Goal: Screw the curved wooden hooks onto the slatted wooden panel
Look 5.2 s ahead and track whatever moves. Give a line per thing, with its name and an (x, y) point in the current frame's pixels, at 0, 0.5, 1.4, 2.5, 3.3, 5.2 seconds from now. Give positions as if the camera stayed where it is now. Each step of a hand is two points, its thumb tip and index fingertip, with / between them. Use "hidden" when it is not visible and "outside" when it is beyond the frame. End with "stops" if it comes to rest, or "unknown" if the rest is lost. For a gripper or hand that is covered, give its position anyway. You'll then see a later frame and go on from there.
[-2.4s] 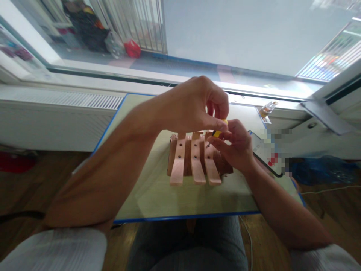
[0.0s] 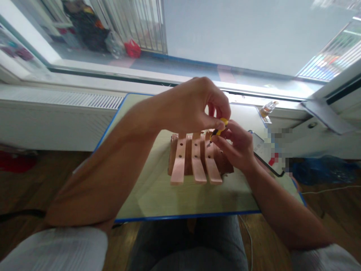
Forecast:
left hand: (222, 123)/(225, 126) (228, 127)/(223, 125) (227, 125)/(223, 126) (223, 124)/(228, 127) (223, 125)/(228, 129) (199, 143)/(210, 125)
right hand: (211, 139)/(214, 131) (208, 139)/(222, 140) (209, 139)/(218, 136) (213, 137)/(216, 136) (213, 137)/(215, 133) (212, 137)/(224, 137)

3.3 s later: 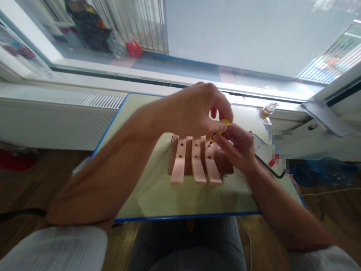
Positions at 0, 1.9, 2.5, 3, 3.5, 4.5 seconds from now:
left hand: (224, 126)/(229, 129) (199, 143)/(211, 125) (208, 137)/(215, 124) (226, 129)/(225, 128) (227, 128)/(224, 126) (224, 125)/(226, 128)
right hand: (214, 138)/(216, 134) (213, 137)/(224, 138) (211, 137)/(227, 139) (211, 139)/(224, 136) (212, 156)/(219, 156) (213, 143)/(216, 132)

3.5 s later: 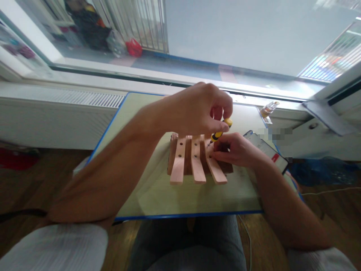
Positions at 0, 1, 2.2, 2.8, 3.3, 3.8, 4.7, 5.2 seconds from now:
right hand: (212, 155)/(219, 156) (212, 142)/(216, 131) (213, 138)/(216, 135) (215, 133)/(216, 132) (212, 134)/(217, 136) (212, 135)/(216, 141) (209, 135)/(222, 140) (215, 134)/(216, 138)

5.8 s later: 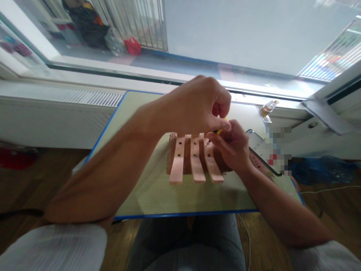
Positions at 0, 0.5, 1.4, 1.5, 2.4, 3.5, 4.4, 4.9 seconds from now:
right hand: (208, 136)/(221, 138) (212, 134)/(216, 137) (211, 134)/(221, 138) (210, 134)/(224, 139) (209, 134)/(224, 140) (211, 134)/(214, 137) (211, 134)/(220, 138) (209, 134)/(217, 136)

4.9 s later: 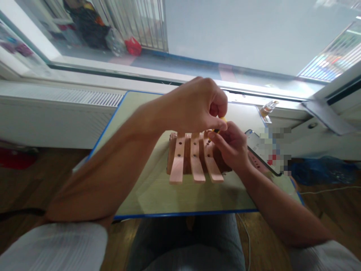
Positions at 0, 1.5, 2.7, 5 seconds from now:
yellow and black screwdriver: (217, 130) (217, 131) (218, 131) (227, 127)
left hand: (223, 124)/(220, 123) (224, 126)/(220, 125) (224, 125)/(217, 122) (164, 131)/(155, 131)
right hand: (209, 134)/(217, 136) (207, 135)/(221, 140) (207, 136)/(219, 137) (219, 132)/(226, 136)

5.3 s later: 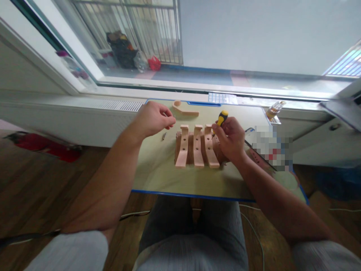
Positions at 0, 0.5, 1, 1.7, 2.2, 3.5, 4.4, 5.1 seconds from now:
yellow and black screwdriver: (221, 121) (218, 122) (219, 122) (220, 121) (222, 121) (223, 128) (220, 128) (218, 126)
small metal screw: (175, 121) (196, 140) (209, 145) (211, 145) (210, 145) stops
left hand: (174, 123)/(173, 124) (197, 141)/(194, 142) (205, 146)/(208, 148) (211, 147)/(213, 148) (208, 147)/(210, 149) (210, 148)/(211, 150) (209, 147)/(209, 150) (213, 141)/(212, 143)
right hand: (213, 126)/(219, 129) (212, 126)/(218, 130) (212, 126)/(220, 131) (214, 125)/(221, 131) (215, 125)/(220, 127) (215, 131)/(218, 133) (210, 131)/(218, 134) (209, 132)/(219, 136)

